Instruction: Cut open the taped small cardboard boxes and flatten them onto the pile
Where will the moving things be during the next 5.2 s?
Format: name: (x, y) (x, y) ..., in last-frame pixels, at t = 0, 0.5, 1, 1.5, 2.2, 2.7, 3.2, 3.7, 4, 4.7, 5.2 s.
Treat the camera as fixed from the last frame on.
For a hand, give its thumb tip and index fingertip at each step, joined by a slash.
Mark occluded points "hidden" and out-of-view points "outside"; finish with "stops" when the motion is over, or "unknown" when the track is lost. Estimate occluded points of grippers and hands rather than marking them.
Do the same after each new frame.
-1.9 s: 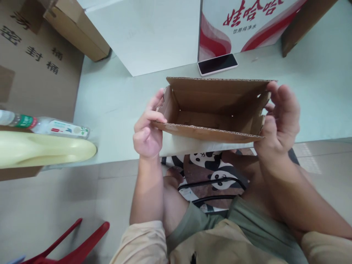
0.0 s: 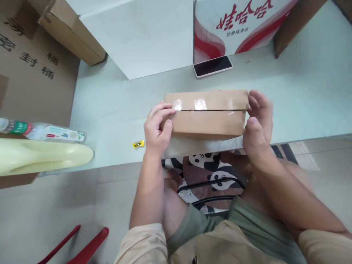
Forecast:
small brown cardboard box: (207, 114) (188, 86) (210, 96) (207, 106) (193, 116) (204, 117) (210, 126) (218, 121) (229, 113) (232, 112) (232, 112)
white utility knife: hidden (246, 110) (246, 110) (246, 110) (246, 110) (271, 118) (269, 130) outside outside outside outside
left hand: (169, 120)/(176, 114) (145, 114)/(149, 111) (174, 116)/(187, 122) (169, 118)/(174, 115) (179, 132)/(195, 120) (196, 133)/(202, 117) (209, 145)/(204, 123) (227, 132)/(216, 113) (242, 120)/(231, 104) (246, 122)/(232, 104) (247, 124)/(231, 104)
right hand: (248, 121)/(252, 92) (223, 128)/(208, 112) (237, 144)/(230, 111) (220, 132)/(213, 116) (227, 125)/(227, 116) (231, 130)/(230, 127) (234, 135)/(229, 130) (285, 117)/(290, 108) (306, 109)/(289, 101) (319, 138)/(285, 137) (291, 139)/(276, 135)

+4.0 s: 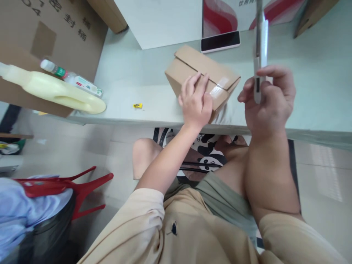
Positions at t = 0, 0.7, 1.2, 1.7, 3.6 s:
small brown cardboard box: (202, 82) (202, 81) (202, 80) (204, 78) (189, 90)
white utility knife: (261, 55) (264, 106) (247, 105) (253, 111) (255, 79)
left hand: (208, 88)/(208, 76) (209, 89)/(208, 75) (208, 90)/(207, 75) (207, 90)/(207, 75) (178, 122)/(170, 111)
right hand: (256, 80)/(246, 72) (253, 105)/(237, 106) (231, 103)/(226, 102) (233, 109)/(227, 118) (208, 114)/(205, 105)

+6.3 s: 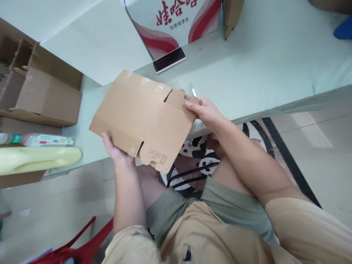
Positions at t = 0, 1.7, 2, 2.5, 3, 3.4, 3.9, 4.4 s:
small brown cardboard box: (146, 120) hidden outside stops
small brown cardboard box: (44, 95) (44, 95) (44, 95) (44, 95) (44, 95) (44, 95) (48, 99) (75, 93)
left hand: (99, 132)/(113, 124) (99, 120)/(109, 116) (100, 116)/(110, 114) (88, 123)/(97, 125) (76, 138)/(75, 140) (80, 138)/(71, 141) (77, 142)/(68, 146) (78, 142)/(70, 144)

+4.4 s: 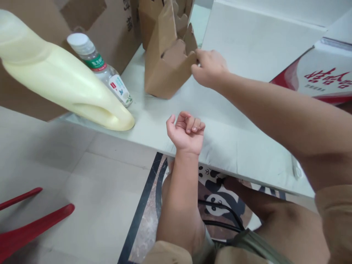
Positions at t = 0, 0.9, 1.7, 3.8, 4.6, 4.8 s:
small brown cardboard box: (169, 57) (246, 151) (234, 151) (242, 111) (228, 126) (222, 127)
left hand: (172, 115)/(188, 119) (268, 121)/(266, 126) (267, 127)/(261, 117) (252, 128)/(247, 140) unknown
right hand: (195, 67)/(198, 68) outside (345, 171)/(319, 164) (344, 173)/(331, 144) (321, 171)/(301, 147) (318, 158)/(302, 143)

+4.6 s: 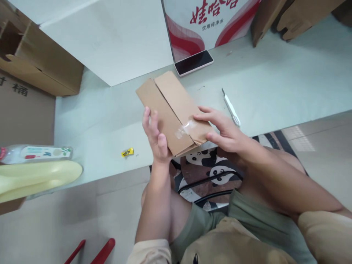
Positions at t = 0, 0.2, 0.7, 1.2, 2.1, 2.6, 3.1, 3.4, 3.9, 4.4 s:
white utility knife: (231, 108) (231, 108) (229, 109) (250, 137) (214, 161) (210, 159) (226, 122) (231, 109) (217, 121) (214, 108)
right hand: (206, 136)/(191, 118) (213, 117)/(204, 107) (228, 114)/(223, 104) (229, 141)/(234, 138) (202, 161)/(205, 163) (198, 158)/(201, 162) unknown

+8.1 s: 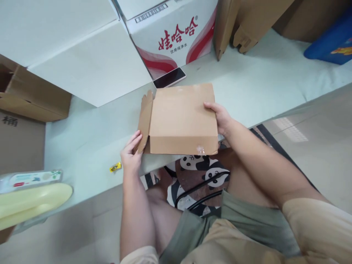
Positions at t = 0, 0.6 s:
small brown cardboard box: (179, 120) (167, 123)
right hand: (203, 101)/(192, 107) (212, 119)/(207, 118)

